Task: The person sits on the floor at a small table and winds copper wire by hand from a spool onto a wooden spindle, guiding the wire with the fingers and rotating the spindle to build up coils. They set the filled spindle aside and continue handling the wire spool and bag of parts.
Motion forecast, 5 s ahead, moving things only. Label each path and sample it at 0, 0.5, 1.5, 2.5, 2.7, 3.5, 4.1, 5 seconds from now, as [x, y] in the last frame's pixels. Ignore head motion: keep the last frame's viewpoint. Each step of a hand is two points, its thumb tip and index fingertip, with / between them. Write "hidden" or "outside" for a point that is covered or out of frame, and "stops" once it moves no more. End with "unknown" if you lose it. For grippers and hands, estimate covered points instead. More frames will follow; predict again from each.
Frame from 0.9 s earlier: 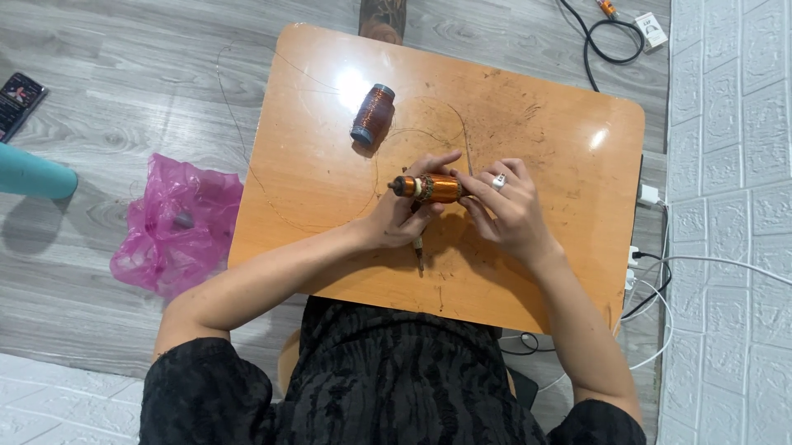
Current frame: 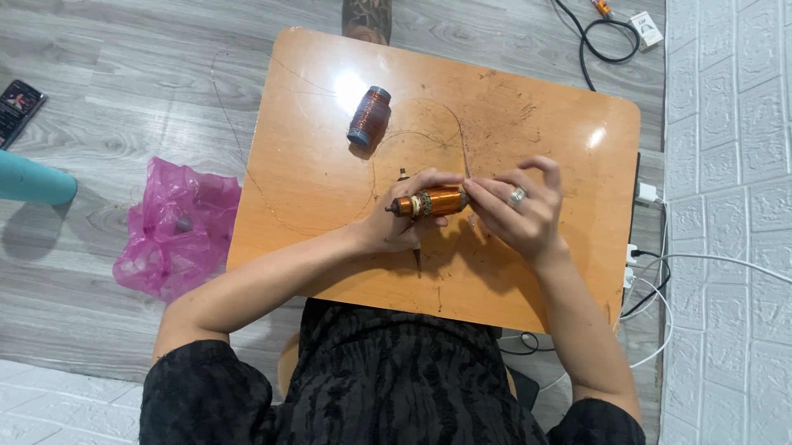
shiny copper-wound spindle (motor armature): [438, 201] [455, 182] [438, 196] [430, 185] [431, 187] [427, 198] [426, 205] [424, 215]
left hand: [454, 222]/[464, 172] [456, 206]/[459, 147] [440, 211]/[457, 175] [445, 205]/[456, 161] [444, 206]/[456, 157] [447, 220]/[457, 151] [451, 224]/[458, 150] [447, 238]/[456, 153]
right hand: [467, 186]/[467, 186] [484, 180]/[480, 176] [459, 203]/[454, 190] [470, 185]/[464, 186] [465, 190]/[464, 193] [464, 198]/[460, 209] [458, 199]/[460, 216] [454, 209]/[455, 231]

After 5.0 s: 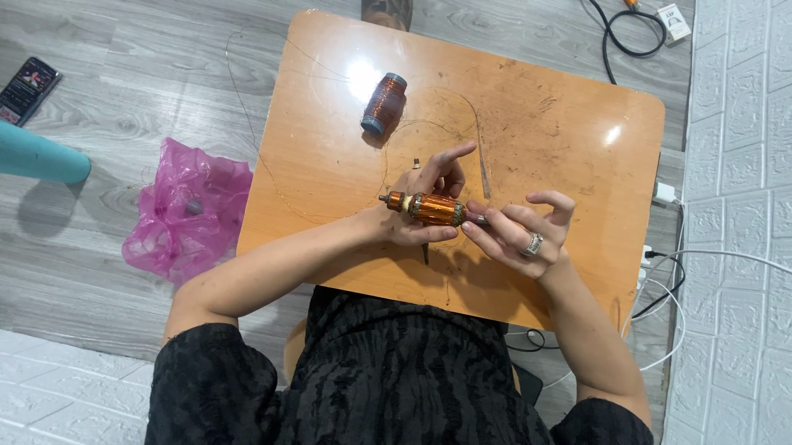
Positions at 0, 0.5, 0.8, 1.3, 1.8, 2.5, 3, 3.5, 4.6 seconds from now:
shiny copper-wound spindle (motor armature): [436, 209] [434, 209] [434, 203] [447, 184] [460, 165] [453, 173] [455, 178] [536, 116] [520, 159]
dark spindle (armature) with cream collar: [422, 216] [422, 216] [422, 216] [422, 216] [422, 216] [422, 216] [422, 216] [422, 216] [401, 212]
left hand: [458, 233]/[471, 146] [453, 232]/[470, 143] [450, 224]/[467, 139] [451, 216]/[463, 135] [450, 214]/[455, 125] [459, 217]/[461, 161] [462, 216]/[455, 120] [448, 189]/[448, 139] [408, 227]/[399, 187]
right hand: [466, 204]/[466, 226] [466, 204]/[464, 226] [473, 230]/[463, 226] [474, 199]/[471, 199] [481, 185]/[489, 170] [475, 187]/[478, 176] [475, 176]/[473, 157] [552, 137]/[558, 129] [453, 158]/[459, 130]

